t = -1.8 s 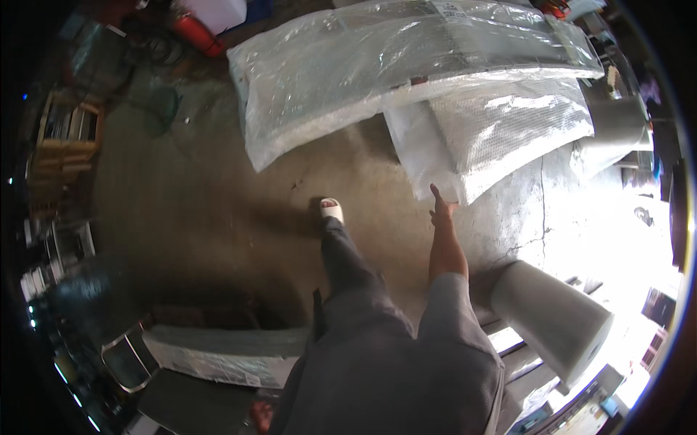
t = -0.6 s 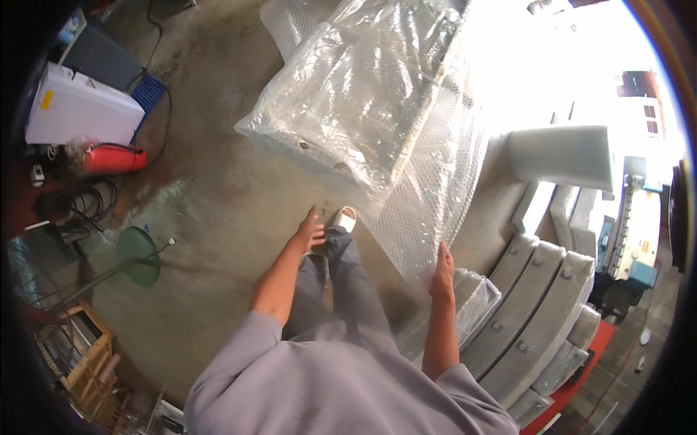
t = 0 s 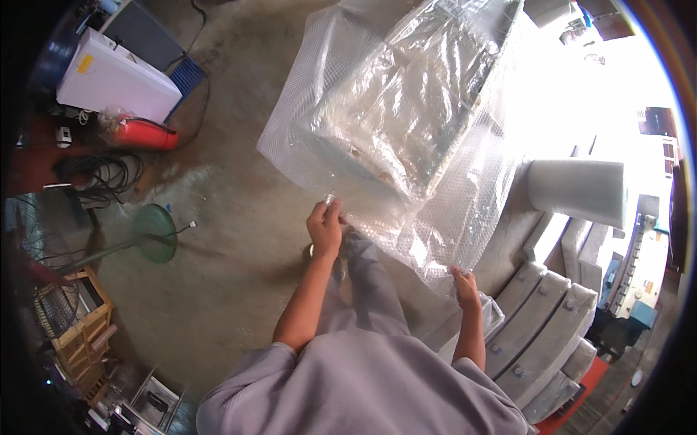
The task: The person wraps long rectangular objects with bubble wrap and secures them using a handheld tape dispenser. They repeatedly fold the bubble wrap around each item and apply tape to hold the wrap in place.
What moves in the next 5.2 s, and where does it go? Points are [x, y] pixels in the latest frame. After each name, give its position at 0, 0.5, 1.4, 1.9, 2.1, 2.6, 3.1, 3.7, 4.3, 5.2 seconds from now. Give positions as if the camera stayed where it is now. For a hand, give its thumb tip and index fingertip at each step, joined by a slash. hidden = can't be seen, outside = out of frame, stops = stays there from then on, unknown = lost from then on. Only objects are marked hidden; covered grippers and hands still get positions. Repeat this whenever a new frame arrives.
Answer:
bubble wrap sheet: [452, 185] [485, 159] [467, 127] [444, 99] [451, 111] [460, 86] [415, 26] outside [433, 91] [433, 91]
left hand: [337, 201]/[340, 202] [332, 198]/[331, 200] [326, 94]/[326, 87] [362, 126]/[355, 122] [361, 127]/[353, 124] [362, 143]/[361, 133] [308, 157]/[312, 141] [260, 114]/[260, 111] [231, 20]/[231, 20] outside
right hand: [454, 268]/[449, 272] [455, 270]/[450, 280] [372, 214]/[389, 181] [310, 173]/[329, 153] [338, 166]/[349, 158] [353, 177]/[378, 161] [352, 146]/[384, 141] [352, 143]/[379, 137] [414, 144]/[420, 168] outside

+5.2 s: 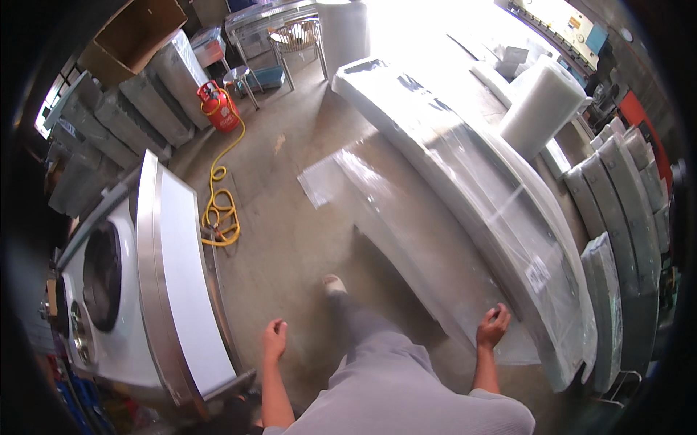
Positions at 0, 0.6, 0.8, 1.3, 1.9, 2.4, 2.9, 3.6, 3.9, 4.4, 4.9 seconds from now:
bubble wrap sheet: [468, 239] [468, 239] [468, 239] [468, 239] [468, 239] [468, 239] [468, 239] [468, 239] [458, 234] [463, 197] [457, 159]
orange and blue tape dispenser: hidden outside outside outside outside outside [380, 36] [346, 79] [309, 76] [311, 83] [274, 108]
left hand: [284, 323]/[281, 321] [234, 224]/[237, 227] [226, 172]/[227, 175] [243, 120]/[243, 123] [272, 92]/[272, 95] [310, 51]/[309, 55] [350, 60]/[348, 63] [435, 99]/[445, 106] [456, 118]/[454, 126] [426, 83]/[432, 89] [416, 66]/[423, 66]
right hand: [492, 309]/[499, 303] [334, 158]/[337, 151] [314, 150]/[321, 147] [297, 96]/[300, 99] [333, 7]/[336, 8] outside [368, 34]/[373, 35] [342, 69]/[337, 77] [312, 71]/[304, 78] [313, 80]/[311, 85] [276, 105]/[274, 111]

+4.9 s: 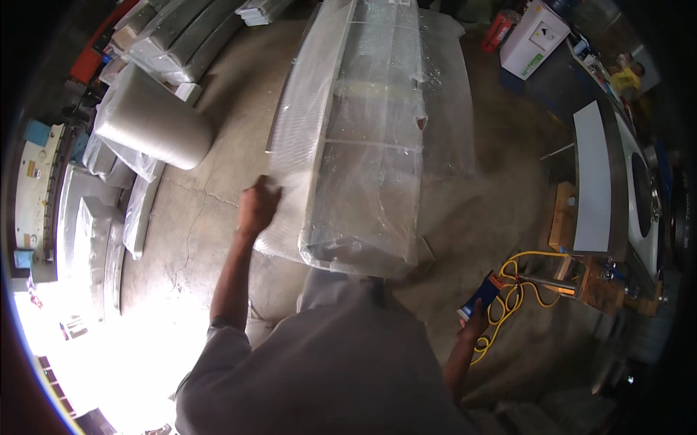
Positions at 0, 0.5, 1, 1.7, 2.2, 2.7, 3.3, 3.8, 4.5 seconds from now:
bubble wrap sheet: [310, 130] [327, 131] [340, 158] [337, 164] [335, 174] [341, 167] [341, 169] [341, 175] [346, 178]
orange and blue tape dispenser: [481, 298] [465, 256] [409, 158] [387, 116] stops
left hand: [279, 191]/[269, 184] [320, 226]/[317, 217] [361, 242]/[350, 215] [360, 239]/[341, 224] [344, 295]/[330, 281] [360, 295]/[342, 280] [349, 234]/[312, 233] [303, 280]/[303, 291] [306, 298]/[317, 299]
right hand: [480, 299]/[476, 302] [457, 265]/[458, 267] [406, 174]/[415, 161] [356, 177]/[336, 180] [363, 179]/[362, 180] [373, 179]/[376, 180] [316, 169]/[307, 152] [326, 161]/[318, 138] [330, 159]/[319, 139]

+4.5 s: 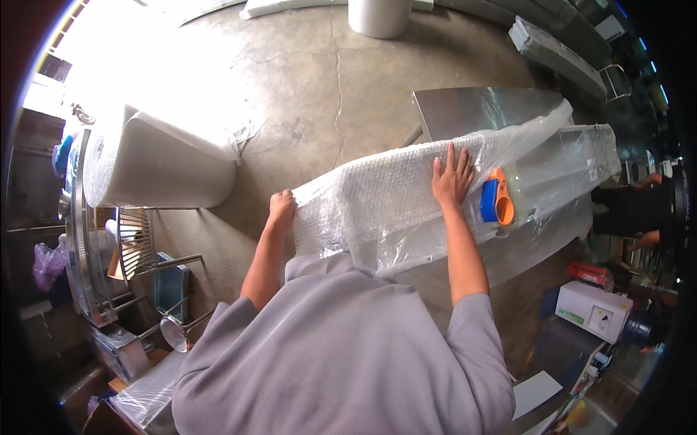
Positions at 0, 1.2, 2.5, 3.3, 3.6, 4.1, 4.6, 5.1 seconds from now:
bubble wrap sheet: [419, 179] [436, 179] [429, 183] [432, 191] [443, 186] [449, 168] [446, 166] [445, 190]
orange and blue tape dispenser: [497, 199] [497, 199] [463, 203] [393, 289] [388, 291] [464, 223] [434, 209] [379, 218]
left hand: [290, 189]/[294, 200] [360, 205]/[345, 172] [351, 219]/[335, 188] [333, 242]/[344, 205] [330, 245]/[343, 205] [330, 240]/[332, 198] [349, 240]/[346, 205] [359, 249]/[347, 209]
right hand: [438, 159]/[452, 142] [445, 199]/[467, 180] [465, 207]/[453, 213] [378, 287]/[382, 292] [371, 287]/[388, 301] [442, 228]/[461, 237] [433, 217]/[432, 227] [386, 212]/[382, 229]

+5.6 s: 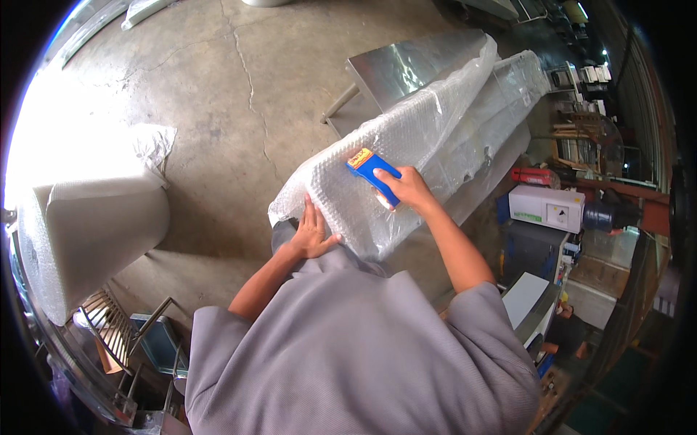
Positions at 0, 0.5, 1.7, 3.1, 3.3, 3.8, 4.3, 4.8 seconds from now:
bubble wrap sheet: [403, 136] [409, 133] [406, 145] [437, 106] stops
orange and blue tape dispenser: [376, 176] [377, 175] [418, 259] [460, 302] [476, 286] [528, 238] [555, 169] [545, 144]
left hand: [339, 237]/[315, 200] [354, 150]/[343, 136] [349, 145]/[330, 140] [406, 263]/[393, 253] [455, 239]/[451, 233] [523, 186]/[517, 178] [585, 158]/[581, 157] [611, 115]/[613, 113]
right hand: [378, 170]/[381, 187] [371, 170]/[379, 189] [411, 257]/[407, 263] [440, 293]/[428, 301] [456, 280]/[445, 289] [512, 238]/[505, 245] [547, 170]/[545, 174] [536, 144]/[535, 146]

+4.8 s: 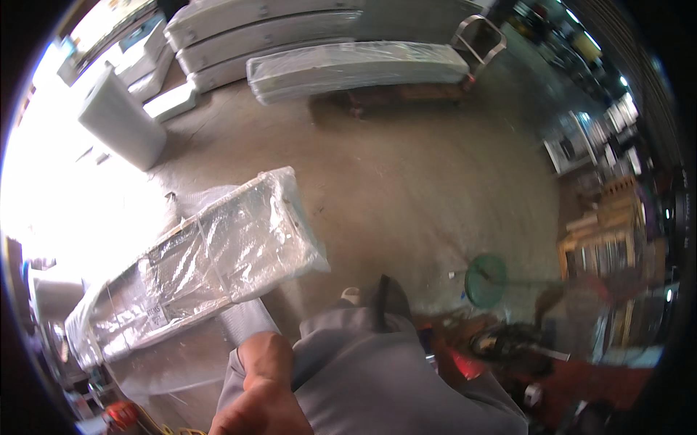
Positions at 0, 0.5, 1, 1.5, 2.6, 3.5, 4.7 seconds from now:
bubble wrap sheet: [163, 304] [163, 304] [163, 304] [160, 277] [184, 290] [205, 272] [213, 272]
orange and blue tape dispenser: [426, 343] [435, 190] [381, 132] [380, 145] [181, 177] [152, 227] [152, 227]
left hand: outside [255, 143]/[234, 134] [205, 200]/[201, 198] [190, 189]/[191, 180] [257, 216]/[253, 243] [263, 202]/[264, 205] [281, 228]/[286, 245]
right hand: [422, 335]/[429, 334] [427, 187]/[437, 195] [379, 130]/[391, 136] [377, 145]/[389, 148] [194, 178]/[192, 173] [287, 159]/[267, 171] [339, 189]/[327, 203]

